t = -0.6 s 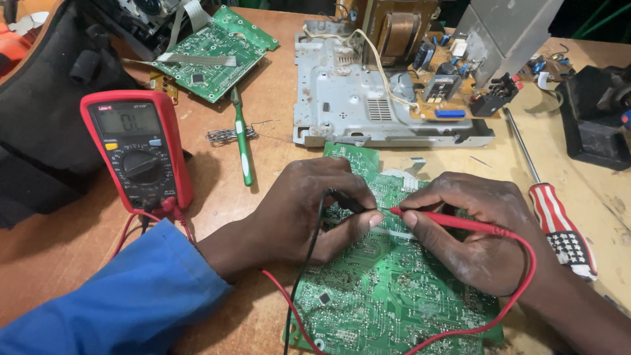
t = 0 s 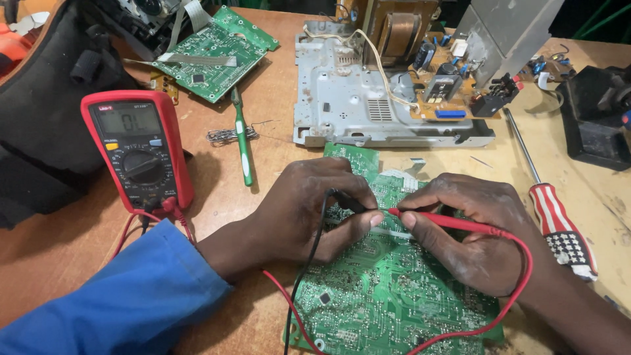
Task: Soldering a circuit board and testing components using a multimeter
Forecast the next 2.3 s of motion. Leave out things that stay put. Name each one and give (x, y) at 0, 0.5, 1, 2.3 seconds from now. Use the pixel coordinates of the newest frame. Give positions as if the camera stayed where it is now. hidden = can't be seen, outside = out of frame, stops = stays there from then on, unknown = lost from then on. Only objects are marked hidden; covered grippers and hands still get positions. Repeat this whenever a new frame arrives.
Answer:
black multimeter probe: (349, 202) (348, 201) (347, 201) (338, 193)

